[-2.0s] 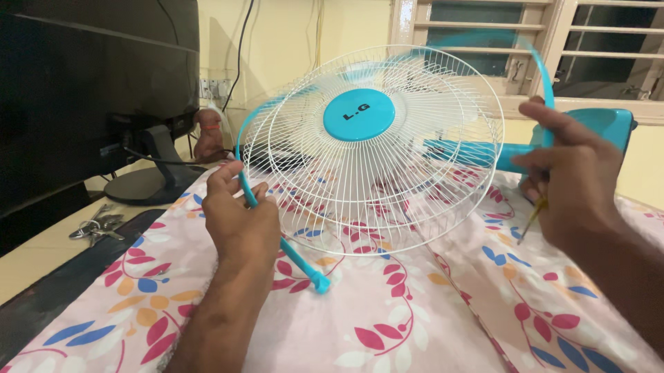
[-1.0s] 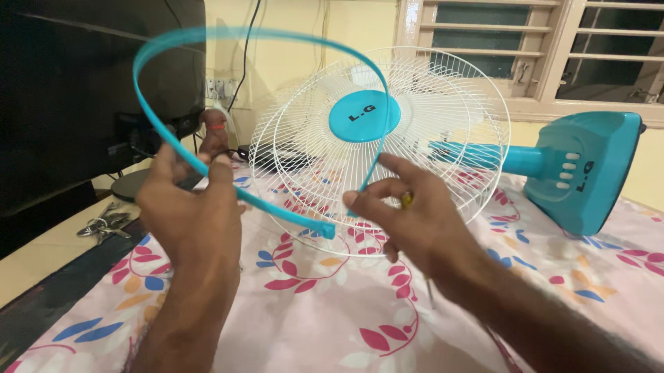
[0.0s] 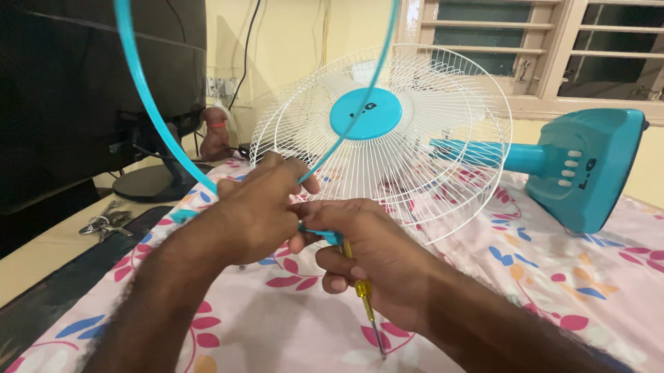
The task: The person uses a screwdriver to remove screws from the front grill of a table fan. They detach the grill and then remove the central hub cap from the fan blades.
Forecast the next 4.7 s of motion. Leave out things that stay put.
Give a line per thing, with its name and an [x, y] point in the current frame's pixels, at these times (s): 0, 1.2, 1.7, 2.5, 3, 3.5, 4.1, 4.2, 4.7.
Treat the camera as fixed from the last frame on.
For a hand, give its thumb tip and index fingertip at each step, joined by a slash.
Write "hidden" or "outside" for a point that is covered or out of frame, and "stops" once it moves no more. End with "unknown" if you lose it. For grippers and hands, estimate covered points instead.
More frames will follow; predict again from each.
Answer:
teal plastic rim band: [156, 119] [284, 116] [141, 71] [255, 81] [247, 115] stops
yellow screwdriver: [362, 287] [381, 223] [386, 236] [387, 243] [388, 244] [392, 236] [533, 200] [526, 202] [519, 207]
left hand: [306, 213]/[305, 192] [227, 194]/[223, 174] [166, 113]/[138, 102] [180, 177]/[149, 155] [185, 204]/[202, 241] [197, 184]/[202, 210] [315, 179]/[271, 172] [318, 182]/[275, 168] [290, 196]/[270, 169]
right hand: [312, 219]/[285, 220] [380, 212]/[380, 170] [386, 213]/[380, 188] [383, 218]/[376, 192] [383, 223]/[378, 196] [389, 206]/[383, 186] [512, 176]/[514, 187] [512, 185]/[504, 199] [490, 191]/[486, 205]

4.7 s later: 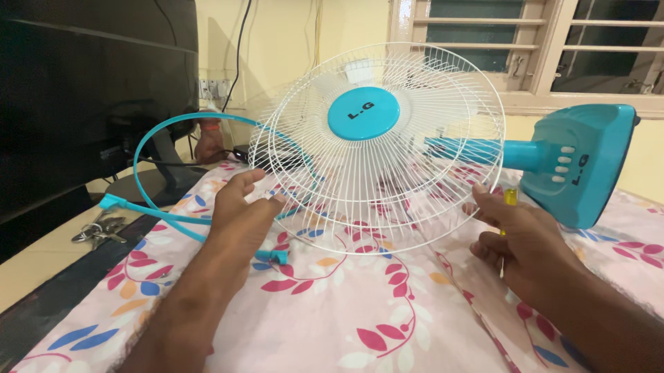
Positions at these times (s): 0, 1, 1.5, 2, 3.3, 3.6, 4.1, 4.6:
yellow screwdriver: [508, 207] [575, 146] [466, 119] [455, 130] [574, 168] [554, 139] [548, 59] [526, 14]
white front fan grill with teal cap: [364, 118] [381, 117] [380, 117] [382, 115] [401, 100] [369, 63] [339, 55] [274, 70]
left hand: [281, 201]/[261, 174] [312, 208]/[309, 216] [350, 218]/[308, 226] [352, 221]/[299, 214] [350, 213]/[286, 181] [321, 201]/[262, 167] [283, 128]/[278, 131] [29, 34]/[160, 67]
right hand: [480, 191]/[476, 205] [574, 123]/[546, 143] [467, 110]/[463, 120] [467, 129]/[467, 134] [508, 165]/[541, 171] [477, 152]/[516, 146] [467, 107]/[513, 72] [439, 110]/[502, 53]

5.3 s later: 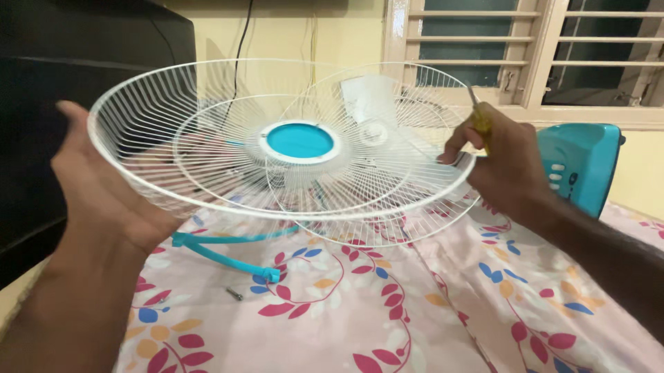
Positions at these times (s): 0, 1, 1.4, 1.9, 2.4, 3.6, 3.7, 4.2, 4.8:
yellow screwdriver: [481, 121] [525, 156] [533, 135] [416, 158] [414, 147] [392, 135] [388, 133] [397, 162] [421, 163]
white front fan grill with teal cap: [299, 142] [382, 175] [376, 173] [385, 178] [379, 174] [379, 173] [379, 173] [386, 173] [376, 175]
left hand: [73, 101]/[190, 96] [279, 221]/[272, 199] [273, 219]/[259, 209] [296, 241]/[284, 239] [289, 232]/[284, 229] [288, 236]/[281, 230] [288, 235]/[282, 232] [293, 230]/[285, 227] [288, 232]/[282, 230]
right hand: [450, 158]/[480, 144] [534, 189]/[520, 170] [526, 122]/[516, 162] [420, 164]/[417, 166] [420, 145]/[422, 151] [393, 129]/[400, 135] [390, 127]/[403, 132] [408, 151]/[391, 156] [423, 157]/[425, 171]

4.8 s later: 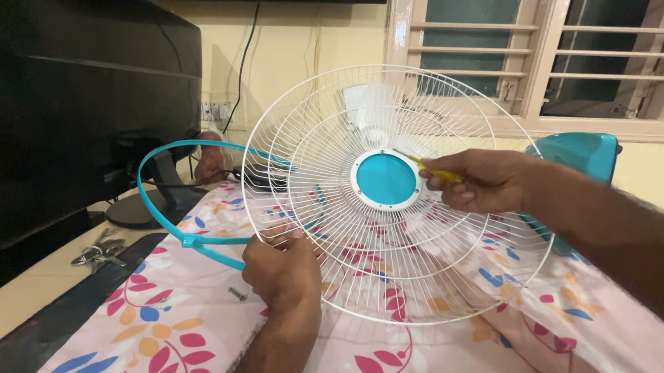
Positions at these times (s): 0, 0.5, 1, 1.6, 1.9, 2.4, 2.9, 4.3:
yellow screwdriver: [431, 169] [420, 137] [415, 139] [414, 140] [414, 139] [416, 141] [422, 135] [395, 130]
right hand: [432, 163]/[434, 177] [431, 141]/[432, 139] [423, 143]/[426, 141] [420, 140]/[423, 138] [420, 144]/[420, 136] [414, 148]/[417, 136] [428, 131]/[431, 131] [390, 117]/[406, 118]

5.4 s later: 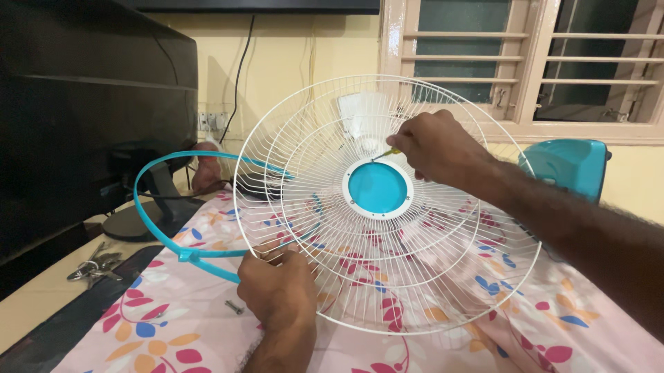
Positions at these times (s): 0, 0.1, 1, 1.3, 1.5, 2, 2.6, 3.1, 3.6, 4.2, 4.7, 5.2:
yellow screwdriver: [394, 151] [401, 148] [445, 188] [446, 188] [447, 185] [439, 176] [431, 174] [430, 171] [430, 181] [432, 184] [417, 186] [440, 193]
white front fan grill with teal cap: [378, 188] [378, 187] [376, 189] [377, 189] [378, 189] [380, 189] [377, 188] [377, 188] [377, 188] [374, 187] [373, 187] [396, 188]
left hand: [293, 246]/[286, 245] [292, 247]/[286, 245] [290, 250]/[285, 248] [291, 248]/[285, 250] [291, 250]/[254, 242] [366, 244]/[346, 221] [351, 258]/[346, 252] [352, 258]/[347, 256] [351, 257]/[345, 254] [349, 256]/[344, 256] [377, 265]/[358, 258] [442, 347]/[413, 288]
right hand: [391, 142]/[398, 145] [397, 152]/[400, 144] [446, 185]/[447, 186] [448, 184]/[448, 186] [444, 182]/[448, 185] [428, 175]/[447, 189] [416, 177]/[426, 180] [414, 184]/[424, 182] [416, 166]/[445, 170] [422, 175]/[446, 183] [409, 197]/[409, 180] [434, 200]/[436, 194]

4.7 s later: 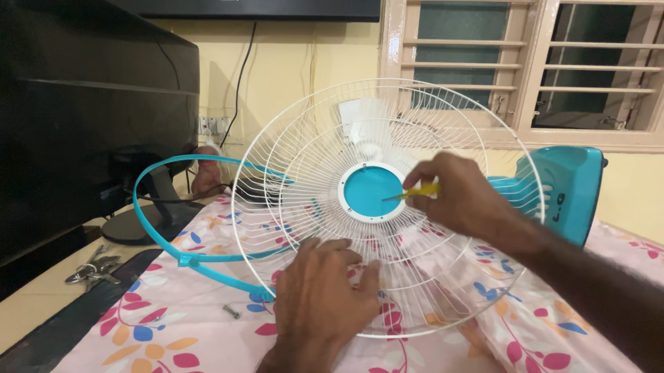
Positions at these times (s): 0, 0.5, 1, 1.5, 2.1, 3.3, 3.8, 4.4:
yellow screwdriver: [416, 192] [439, 199] [452, 171] [455, 170] [440, 169] [442, 165] [410, 177] [406, 170]
white front fan grill with teal cap: [372, 192] [395, 194] [393, 183] [378, 181] [377, 181] [377, 181] [389, 179] [389, 179]
left hand: [376, 270]/[357, 263] [440, 352]/[411, 294] [434, 338]/[417, 310] [432, 328]/[416, 308] [433, 328]/[413, 304] [435, 329]/[423, 312] [441, 326]/[434, 307] [444, 328]/[437, 309]
right hand: [408, 202]/[408, 185] [434, 205]/[435, 200] [459, 179]/[448, 169] [460, 168]/[459, 169] [440, 171]/[443, 166] [433, 175]/[432, 165] [404, 177]/[406, 168] [413, 169]/[419, 144]

